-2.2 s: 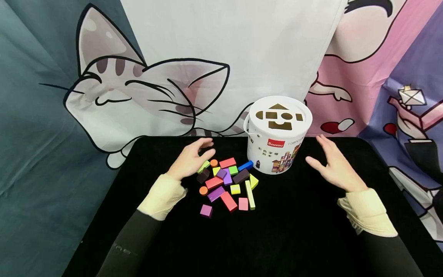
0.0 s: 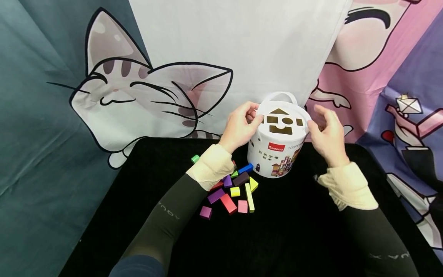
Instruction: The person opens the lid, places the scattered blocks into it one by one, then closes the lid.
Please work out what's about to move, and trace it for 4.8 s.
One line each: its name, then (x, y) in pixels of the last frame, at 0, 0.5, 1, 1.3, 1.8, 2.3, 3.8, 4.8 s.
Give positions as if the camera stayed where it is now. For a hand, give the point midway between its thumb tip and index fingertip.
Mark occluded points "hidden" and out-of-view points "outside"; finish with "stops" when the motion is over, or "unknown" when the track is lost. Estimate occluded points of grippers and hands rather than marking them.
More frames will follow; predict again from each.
white plastic toy bucket: (276, 147) (276, 147) (276, 147) (281, 143) (253, 137) (192, 150) (147, 168) (147, 168)
white shape-sorter lid: (281, 121) (281, 121) (281, 121) (281, 117) (250, 111) (183, 123) (139, 147) (138, 146)
left hand: (261, 112) (264, 113) (254, 117) (254, 116) (221, 111) (156, 116) (111, 137) (96, 139)
right hand: (310, 113) (290, 96) (292, 87) (287, 79) (251, 67) (171, 77) (160, 139) (166, 149)

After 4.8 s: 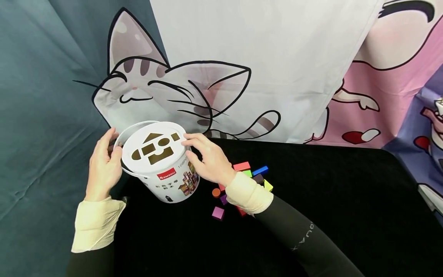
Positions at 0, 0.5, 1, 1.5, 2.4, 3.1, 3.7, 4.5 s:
white shape-sorter lid: (156, 145) (156, 145) (155, 145) (155, 145) (154, 142) (152, 141) (197, 127) (365, 139)
left hand: (115, 137) (125, 144) (126, 140) (130, 142) (126, 136) (122, 137) (129, 140) (131, 141)
right hand: (183, 148) (181, 142) (182, 140) (181, 140) (181, 137) (179, 134) (231, 127) (394, 153)

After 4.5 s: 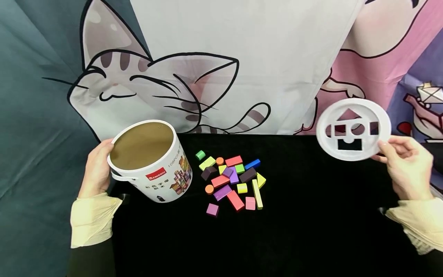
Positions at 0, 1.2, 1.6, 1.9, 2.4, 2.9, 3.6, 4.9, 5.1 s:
white shape-sorter lid: (354, 129) (365, 171) (365, 173) stops
long yellow block: (258, 194) (258, 194) (258, 194) (258, 194) (258, 194) (257, 193) (257, 162) (138, 149) (138, 149)
right hand: (381, 142) (369, 192) (369, 201) (358, 193) (269, 194) (263, 201) (262, 170) (149, 152) (146, 151)

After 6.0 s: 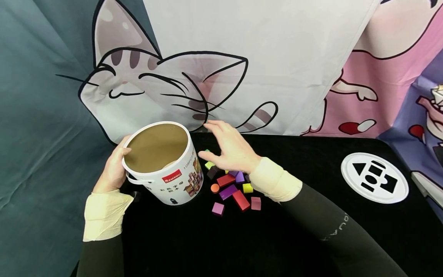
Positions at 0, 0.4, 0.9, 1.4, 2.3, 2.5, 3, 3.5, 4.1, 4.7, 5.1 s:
blue rectangular block: (258, 165) (258, 165) (258, 165) (258, 165) (259, 164) (258, 163) (259, 162) (260, 160) (260, 160) (236, 137) (191, 132)
right hand: (201, 139) (229, 147) (254, 158) (261, 165) (262, 166) (262, 165) (263, 163) (263, 162) (263, 161) (238, 139) (193, 133)

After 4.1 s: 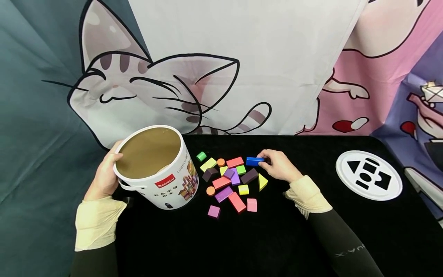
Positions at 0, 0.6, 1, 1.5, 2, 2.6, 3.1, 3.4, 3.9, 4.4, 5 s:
blue rectangular block: (255, 162) (228, 139) (181, 136) (152, 147) hidden hidden hidden hidden hidden hidden hidden
yellow triangular block: (262, 182) (262, 182) (262, 182) (262, 182) (262, 182) (262, 182) (262, 182) (262, 181) (268, 185) (270, 185) (257, 167)
left hand: (126, 148) (126, 148) (126, 148) (126, 148) (126, 148) (129, 151) (133, 152) stops
right hand: (259, 162) (232, 141) (186, 136) (151, 142) (159, 140) (215, 145) (251, 172) (256, 183) (262, 189) (265, 187) (251, 170)

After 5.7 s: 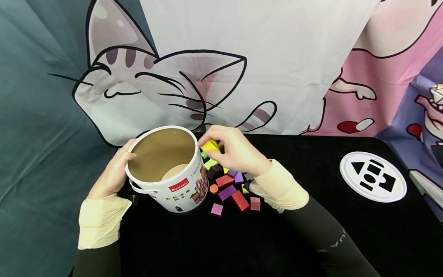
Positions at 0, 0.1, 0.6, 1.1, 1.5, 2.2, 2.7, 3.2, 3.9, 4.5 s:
yellow triangular block: (210, 147) (201, 146) (181, 147) (177, 153) (177, 153) hidden hidden hidden hidden hidden
right hand: (201, 149) (192, 148) (171, 147) (166, 153) (165, 154) (167, 151) (209, 151) (231, 170) (244, 187) (243, 191)

